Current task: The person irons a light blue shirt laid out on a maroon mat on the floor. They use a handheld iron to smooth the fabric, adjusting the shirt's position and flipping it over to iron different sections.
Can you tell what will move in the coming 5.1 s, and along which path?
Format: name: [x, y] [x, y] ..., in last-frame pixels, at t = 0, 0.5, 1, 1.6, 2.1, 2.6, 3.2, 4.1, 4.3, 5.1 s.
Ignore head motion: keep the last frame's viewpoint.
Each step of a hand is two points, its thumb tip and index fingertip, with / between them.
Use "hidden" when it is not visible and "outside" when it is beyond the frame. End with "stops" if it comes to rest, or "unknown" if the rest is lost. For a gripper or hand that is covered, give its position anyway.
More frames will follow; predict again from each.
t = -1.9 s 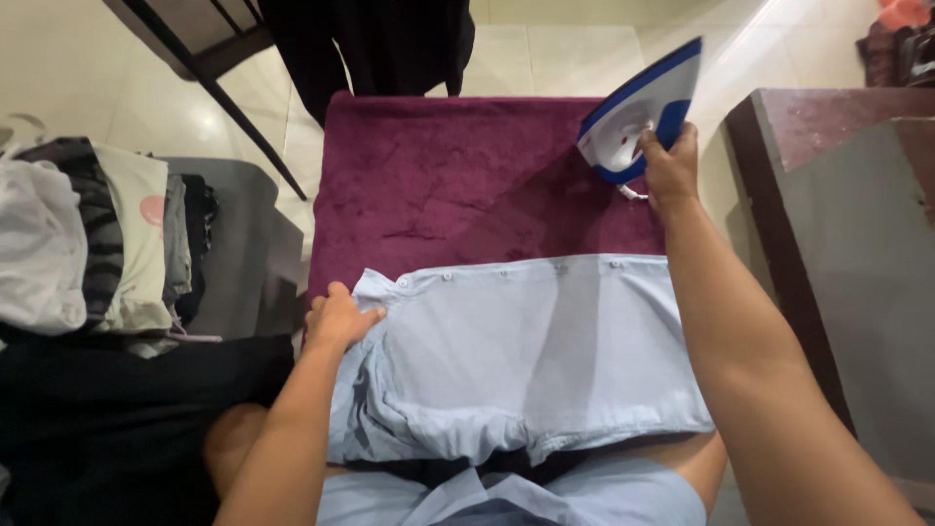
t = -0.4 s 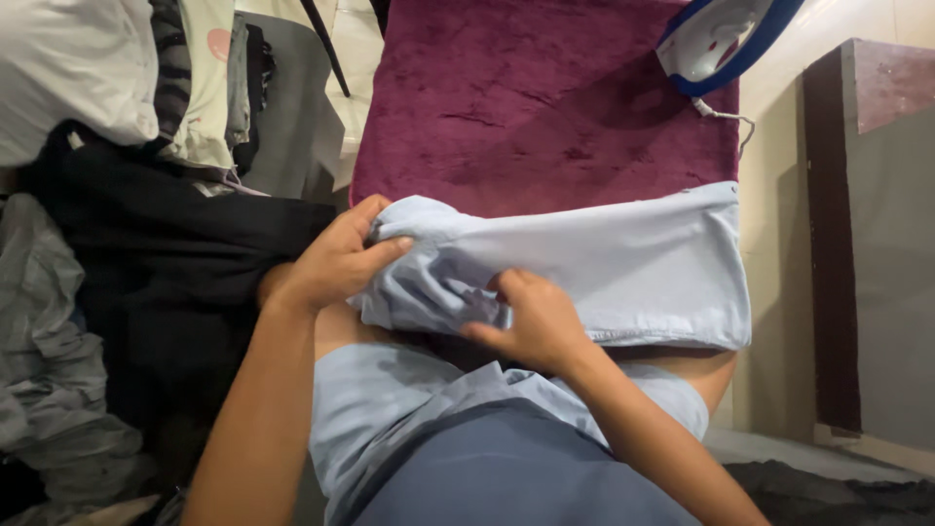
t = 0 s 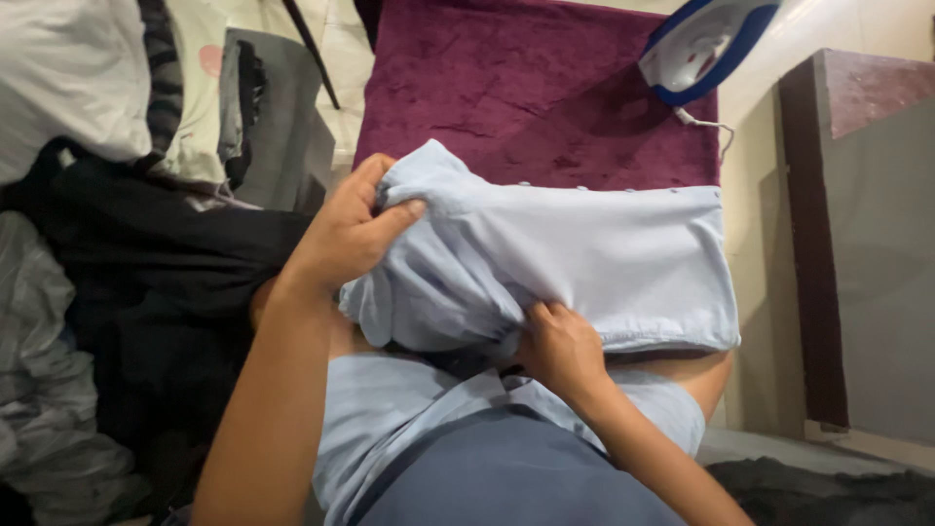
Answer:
light blue shirt: [538, 263] [536, 276] [545, 276] [578, 297] [538, 279] [542, 297] [577, 195] [510, 187] [507, 198] [512, 228]
left hand: [420, 207]/[414, 198] [418, 234]/[416, 201] [403, 217]/[409, 190] [408, 246]/[416, 213] [396, 231]/[379, 182] [413, 317]/[381, 242] [370, 192]/[365, 132] [354, 201]/[316, 184] [345, 245]/[328, 238] [348, 294]/[330, 274]
right hand: [527, 333]/[535, 323] [650, 328]/[642, 316] [645, 349]/[630, 311] [922, 389]/[919, 391] [690, 233]/[700, 181] [718, 240]/[705, 217] outside [631, 132]/[652, 98] [657, 256]/[697, 238] [681, 353]/[698, 343]

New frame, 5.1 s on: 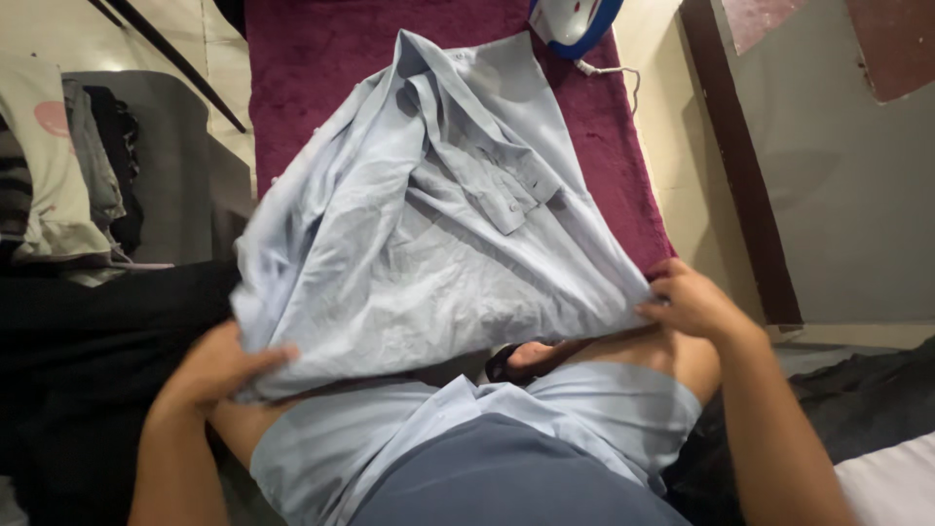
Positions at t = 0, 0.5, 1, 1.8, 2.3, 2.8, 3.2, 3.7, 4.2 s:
light blue shirt: [446, 234] [420, 244] [413, 246] [452, 234] [446, 214] [431, 204] [383, 124] [428, 153] [436, 156]
left hand: [293, 349]/[272, 331] [180, 333]/[184, 292] [179, 320]/[181, 283] [242, 348]/[179, 310] [295, 250]/[250, 214] [227, 211]/[219, 213] outside [165, 29]/[154, 38] [316, 86]/[286, 59]
right hand: [640, 311]/[654, 297] [617, 327]/[615, 329] [651, 296]/[648, 304] [675, 212]/[684, 213] [554, 127]/[584, 102] [548, 62]/[544, 56] outside outside [557, 114]/[584, 83]

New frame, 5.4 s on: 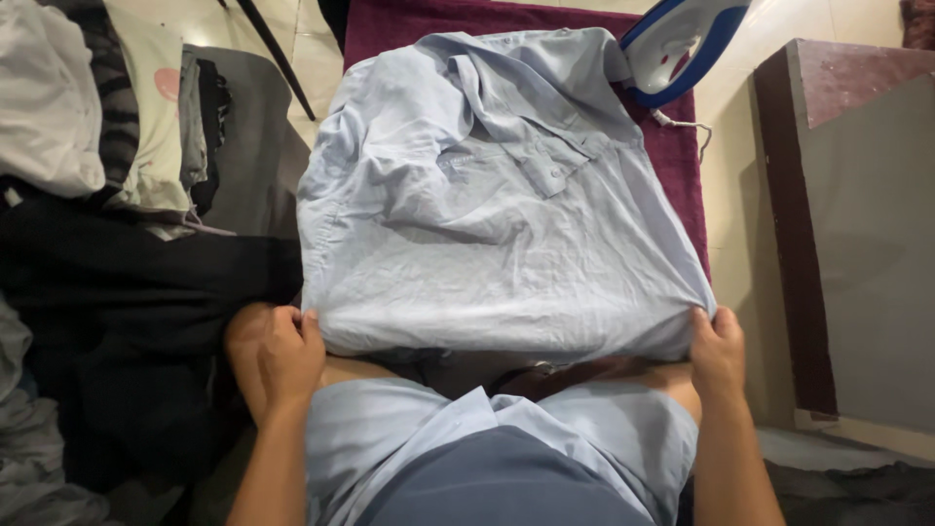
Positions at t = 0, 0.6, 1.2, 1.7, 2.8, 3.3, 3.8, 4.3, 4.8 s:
blue and white iron: [679, 47] [679, 47] [679, 47] [679, 47] [826, 109] [858, 141] [886, 147] [729, 181] [665, 194]
light blue shirt: [494, 205] [504, 212] [504, 214] [509, 199] [513, 190] [518, 191] [503, 179] [525, 172] [514, 190]
left hand: [313, 313]/[302, 321] [330, 310]/[304, 290] [317, 283]/[308, 286] [411, 215]/[392, 193] [518, 45]/[516, 51] [630, 92]/[658, 84] [658, 104]/[658, 106] [536, 104]/[538, 71] [377, 222]/[321, 213]
right hand: [694, 307]/[692, 311] [704, 332]/[729, 326] [703, 297]/[727, 289] [666, 140]/[682, 145] [813, 180]/[838, 153] [827, 197]/[857, 181] [843, 204]/[879, 190] [701, 202]/[710, 181] [649, 184]/[664, 171]

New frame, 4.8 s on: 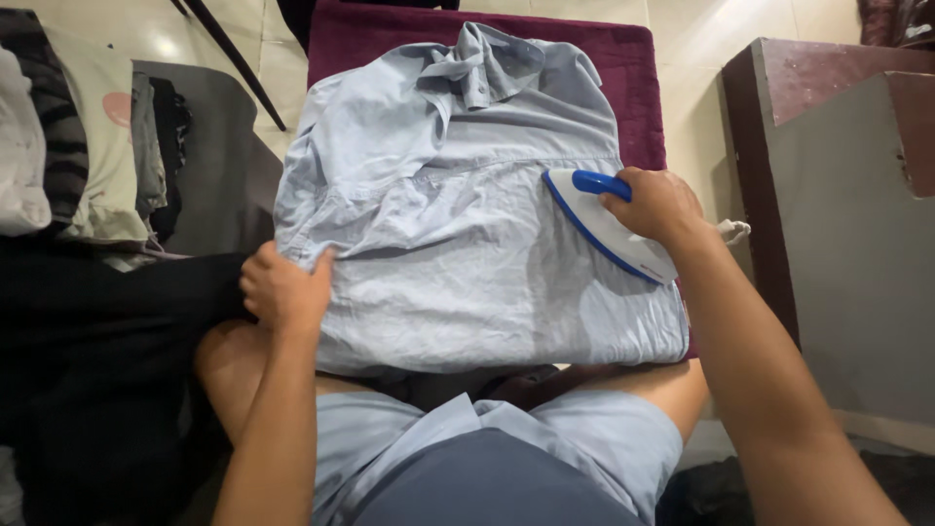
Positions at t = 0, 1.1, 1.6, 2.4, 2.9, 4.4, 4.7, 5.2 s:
blue and white iron: [614, 219] [536, 206] [566, 193] [546, 189] [517, 183] [457, 213] [476, 199] [473, 193]
light blue shirt: [470, 212] [448, 202] [455, 203] stops
left hand: [330, 253]/[270, 247] [388, 202]/[356, 193] [383, 161]/[368, 157] [395, 172]/[377, 166] [415, 217]/[402, 201] [340, 281]/[302, 265] [339, 290]/[310, 273] [400, 261]/[404, 236]
right hand: [603, 201]/[619, 187] [523, 200]/[527, 180] [556, 178]/[564, 158] [536, 175]/[547, 153] [507, 175]/[516, 159] [447, 221]/[455, 202] [450, 188]/[465, 172] [446, 186]/[458, 165]

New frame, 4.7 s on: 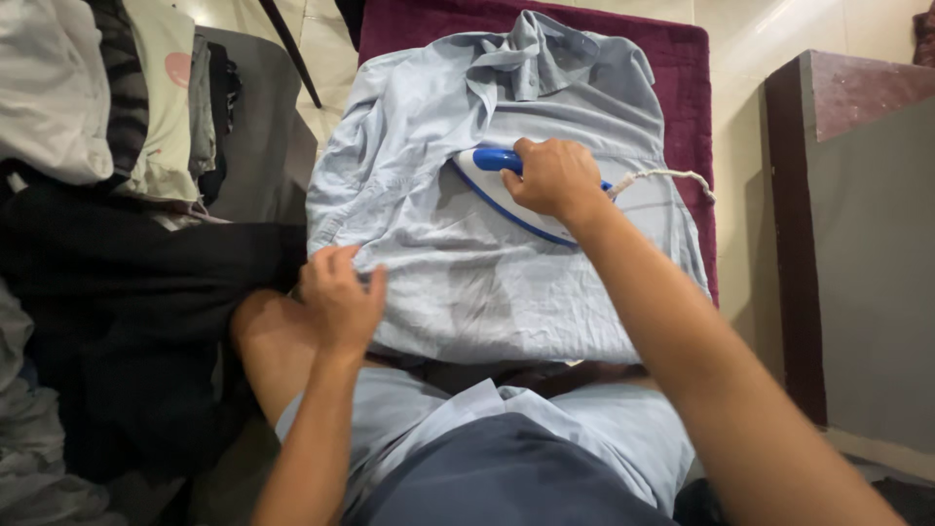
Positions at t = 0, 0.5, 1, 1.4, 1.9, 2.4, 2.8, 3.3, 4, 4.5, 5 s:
blue and white iron: [526, 190] [524, 183] [666, 191] [582, 202] [535, 205] [507, 209] [491, 225] [508, 264] [700, 231] [684, 215] [684, 208]
left hand: [381, 267]/[355, 247] [445, 245]/[452, 220] [436, 246]/[438, 240] [411, 284]/[398, 261] [397, 280]/[394, 274] [422, 323]/[422, 320] [423, 320]/[407, 311] [425, 234]/[418, 217] [486, 272]/[479, 228] [486, 275]/[478, 230] [482, 275]/[472, 231]
right hand: [505, 175]/[521, 161] [500, 173]/[514, 153] [660, 179]/[673, 159] [573, 192]/[584, 175] [518, 195]/[537, 176] [496, 207]/[506, 184] [485, 228]/[492, 207] [500, 271]/[507, 247] [695, 208]/[719, 195] [681, 187]/[705, 180] [680, 179]/[705, 170]

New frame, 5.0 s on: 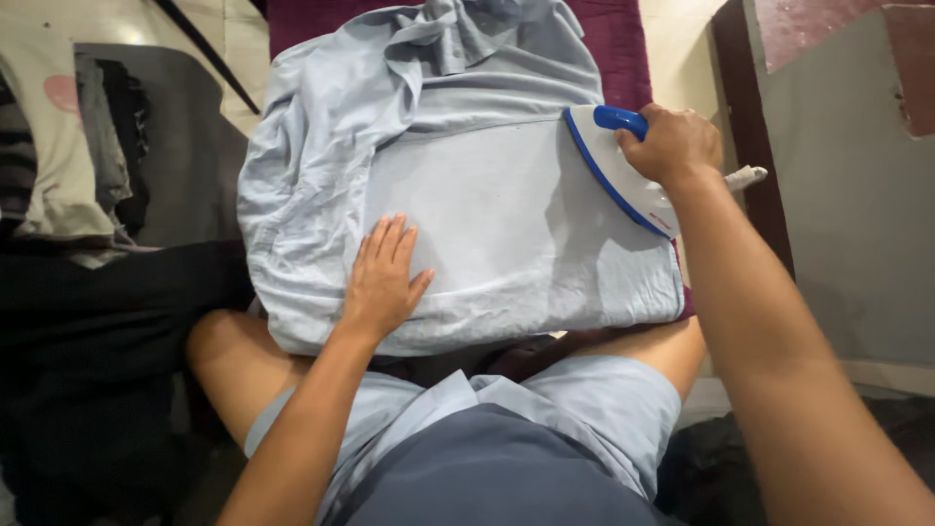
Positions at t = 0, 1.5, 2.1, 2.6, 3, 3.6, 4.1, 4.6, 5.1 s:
blue and white iron: [625, 167] [674, 199] [866, 190] [856, 182] [827, 181] [733, 208] [669, 201] [651, 185] [652, 178]
light blue shirt: [450, 178] [450, 178] [432, 175] [455, 171] [447, 170] [458, 162] [461, 150] stops
left hand: [430, 272]/[411, 228] [515, 194]/[514, 163] [663, 194]/[655, 194] [675, 198]/[672, 198] [626, 102]/[622, 107] [615, 107]/[613, 112] [617, 102]/[612, 110] [617, 50]/[622, 38] [602, 72]/[600, 81]
right hand: [615, 138]/[640, 124] [667, 197]/[685, 173] [896, 170]/[909, 172] [881, 163]/[897, 162] [844, 163]/[866, 157] [724, 178]/[736, 181] [666, 162]/[687, 171] [650, 154]/[672, 160] [651, 146]/[671, 150]

